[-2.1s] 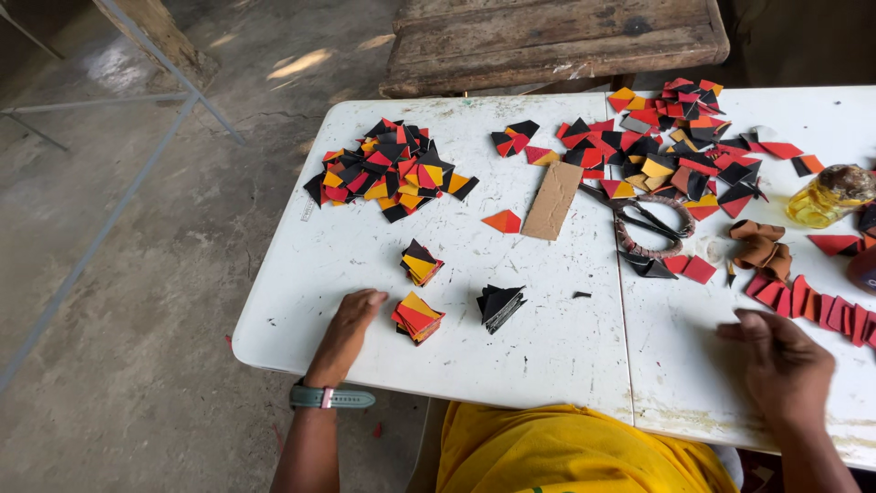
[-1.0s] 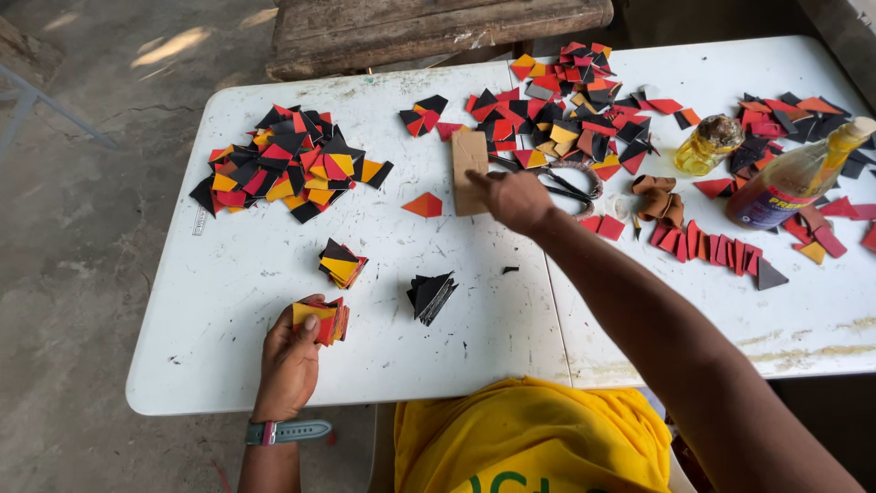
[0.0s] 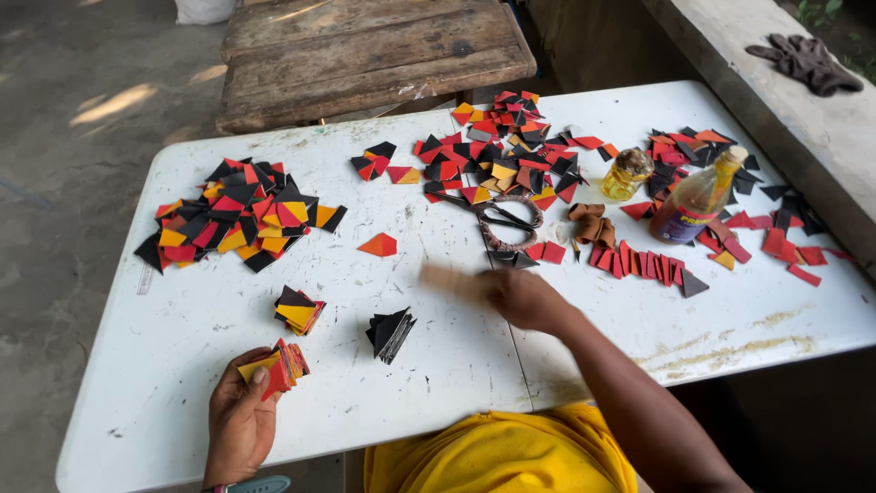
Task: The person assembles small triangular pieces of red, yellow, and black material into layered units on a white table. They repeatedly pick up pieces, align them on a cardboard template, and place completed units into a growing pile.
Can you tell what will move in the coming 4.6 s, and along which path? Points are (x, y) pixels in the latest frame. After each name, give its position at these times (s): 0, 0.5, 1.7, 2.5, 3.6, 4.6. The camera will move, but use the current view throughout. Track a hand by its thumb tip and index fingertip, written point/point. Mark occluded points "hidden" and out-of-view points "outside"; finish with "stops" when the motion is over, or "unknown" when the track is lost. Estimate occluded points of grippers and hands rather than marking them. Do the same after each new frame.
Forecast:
stack of red and yellow pieces: (275, 368) (269, 371) (402, 340) (318, 382) (321, 398) (408, 306)
brown cardboard strip: (457, 283) (447, 301) (447, 301) (453, 263) (476, 299) (476, 299)
stack of black triangles: (390, 333) (390, 333) (390, 333) (390, 333) (374, 346) (681, 316)
left hand: (259, 372)/(265, 353) (251, 373)/(258, 356) (395, 335)/(396, 322) (313, 372)/(317, 362) (324, 393)/(322, 382) (419, 297)/(405, 296)
right hand: (487, 292)/(475, 264) (484, 287)/(487, 251) (632, 162)/(645, 133) (459, 304)/(459, 266) (375, 359)/(372, 329) (677, 296)/(676, 290)

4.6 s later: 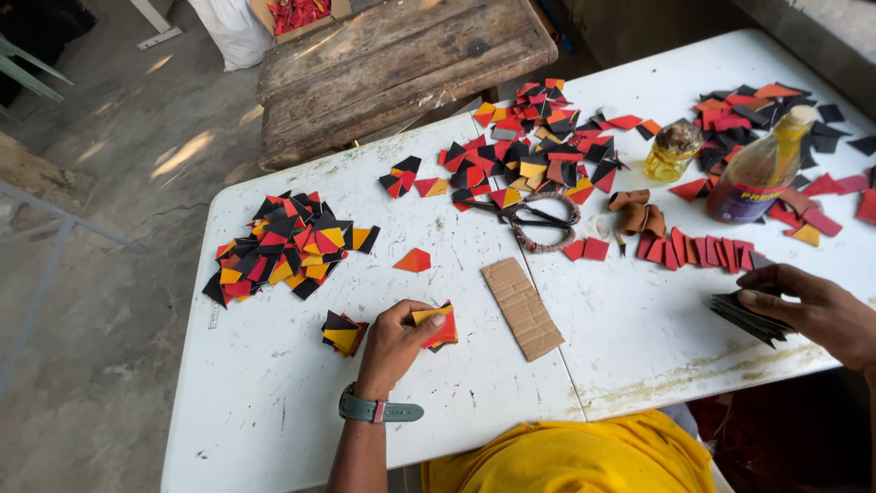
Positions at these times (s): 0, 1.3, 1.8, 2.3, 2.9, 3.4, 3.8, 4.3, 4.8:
stack of red and yellow pieces: (435, 326) (421, 329) stops
brown cardboard strip: (521, 308) (511, 310) (509, 311) (501, 324) (526, 340) stops
stack of black triangles: (750, 316) (731, 312) stops
red and yellow kite-shaped piece: hidden hidden (411, 320) (387, 308) (518, 343) stops
left hand: (443, 318)/(432, 316) (416, 331)/(406, 322) (406, 324)/(397, 317) (402, 317)/(399, 313) (510, 337)/(500, 334) (510, 340)/(499, 330) (514, 335)/(499, 323) (502, 351)/(491, 339) (494, 357)/(483, 343)
right hand: (742, 295)/(742, 286) (515, 371)/(500, 330) (504, 379)/(492, 346) (465, 339)/(453, 290) (545, 403)/(543, 378) (544, 404)/(541, 380) (591, 380)/(579, 357) (811, 263)/(811, 250) (757, 273)/(767, 247)

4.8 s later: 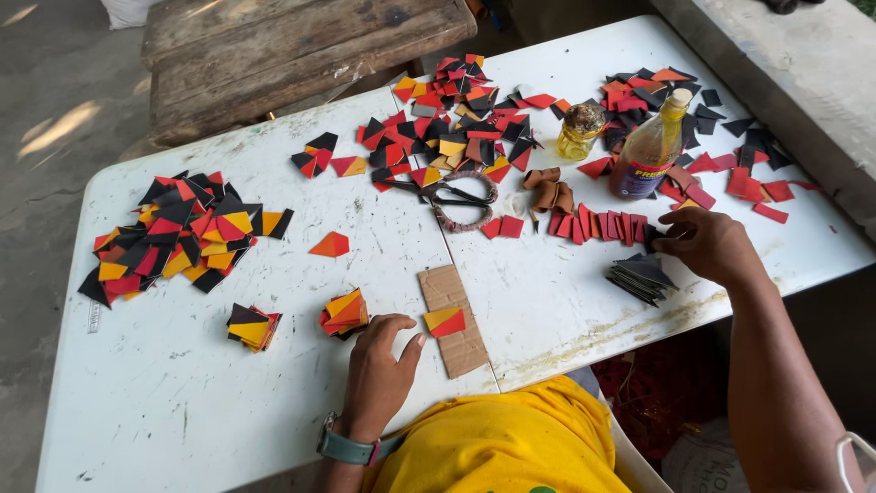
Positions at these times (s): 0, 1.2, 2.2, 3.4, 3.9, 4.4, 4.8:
black triangle piece: hidden (655, 262) (479, 315) (460, 321) stops
left hand: (418, 340)/(407, 326) (433, 329)/(423, 313) (428, 336)/(416, 315) (437, 341)/(420, 295) (437, 338)/(432, 310) (435, 339)/(434, 319) (435, 338)/(436, 322)
right hand: (656, 246)/(664, 222) (645, 267)/(647, 254) (496, 309)/(488, 299) (479, 316)/(477, 298) stops

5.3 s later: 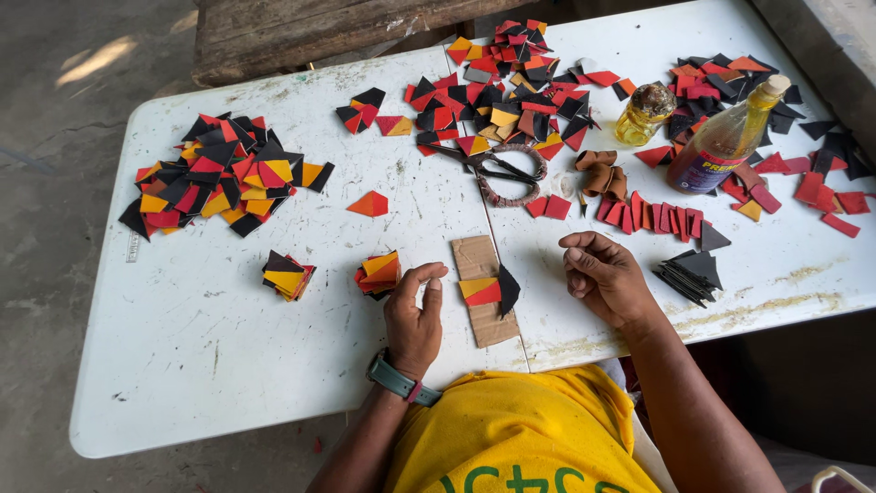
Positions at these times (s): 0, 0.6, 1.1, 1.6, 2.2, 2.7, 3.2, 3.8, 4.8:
red and yellow kite-shaped piece: (480, 290) (479, 294) (484, 303) (476, 300) (485, 302) (483, 307) (483, 312) (464, 300) (465, 313)
black triangle piece: (508, 290) (507, 294) (514, 306) (509, 302) (508, 295) (504, 301) (500, 310) (491, 290) (493, 307)
left hand: (443, 281)/(444, 266) (498, 298)/(489, 282) (498, 313)/(497, 289) (496, 307)/(491, 287) (492, 287)/(492, 274) (487, 293)/(482, 270) (485, 303)/(475, 274) (462, 289)/(454, 251) (481, 322)/(465, 278)
right hand: (574, 252)/(566, 245) (509, 298)/(507, 287) (524, 307)/(511, 299) (513, 306)/(508, 301) (516, 284)/(503, 285) (509, 291)/(501, 290) (503, 299)/(499, 303) (509, 282)/(491, 275) (499, 315)/(488, 291)

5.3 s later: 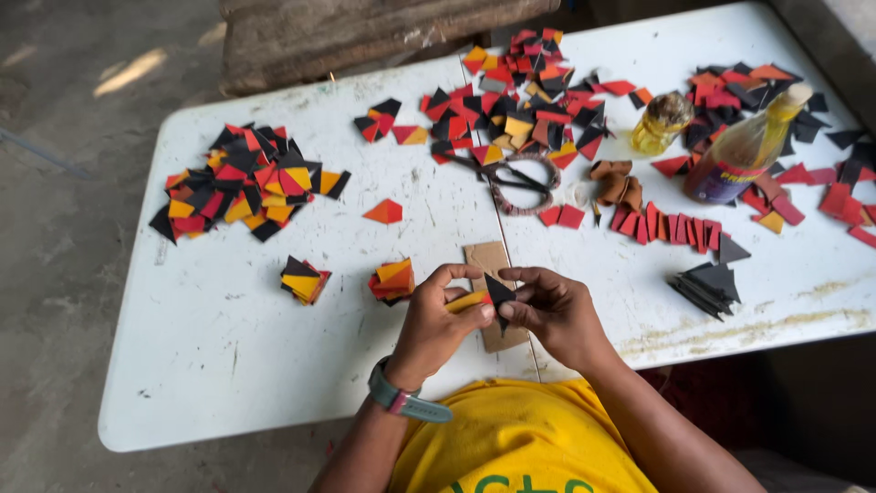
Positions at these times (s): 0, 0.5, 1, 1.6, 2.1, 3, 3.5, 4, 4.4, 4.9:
red and yellow kite-shaped piece: (471, 303) (477, 313) (481, 320) (485, 324) (485, 323) (478, 302) (468, 293) hidden hidden hidden
black triangle piece: (498, 297) (500, 302) (502, 313) (506, 315) (502, 318) (501, 301) (499, 287) hidden hidden hidden
left hand: (484, 302)/(480, 276) (480, 297)/(488, 296) (487, 305)/(488, 304) (487, 308)/(487, 311) (489, 313)/(482, 313) (491, 294)/(483, 279) (472, 276)/(473, 266) (276, 226)/(257, 208) (394, 285)/(391, 261) (396, 285)/(392, 262)
right hand: (505, 307)/(501, 278) (515, 298)/(502, 286) (504, 309)/(500, 309) (502, 310)/(500, 314) (500, 313)/(498, 315) (509, 301)/(501, 296) (517, 294)/(514, 263) (536, 290)/(532, 272) (408, 285)/(406, 252) (413, 286)/(400, 260)

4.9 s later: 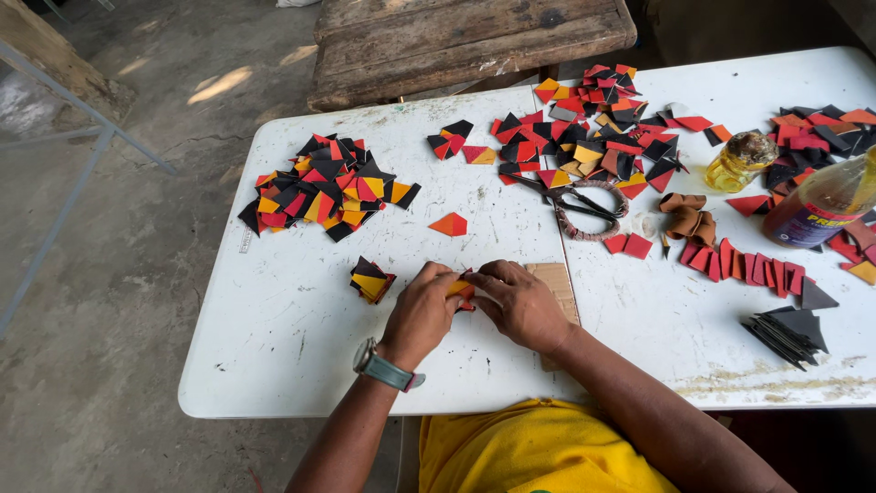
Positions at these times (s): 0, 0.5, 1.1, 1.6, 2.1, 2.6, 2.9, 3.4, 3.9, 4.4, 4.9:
orange and yellow kite-shaped piece: (460, 289) (447, 291) (529, 304) (563, 321) (568, 319) stops
left hand: (459, 299)/(457, 276) (448, 295)/(445, 286) (518, 299)/(515, 291) (556, 316)/(550, 308) (562, 318)/(552, 303) (553, 301)/(547, 281) (555, 315)/(548, 297) (709, 330)/(707, 316) (824, 330)/(839, 292) (672, 269)/(696, 256) (780, 308)/(813, 316)
right hand: (477, 302)/(468, 276) (482, 316)/(467, 268) (526, 356)/(511, 324) (649, 392)/(636, 367) (635, 401)/(614, 361) (872, 331)/(864, 304) (841, 333)/(828, 303) (834, 340)/(846, 316) (852, 348)/(859, 295) (835, 348)/(818, 302) (825, 352)/(831, 329)

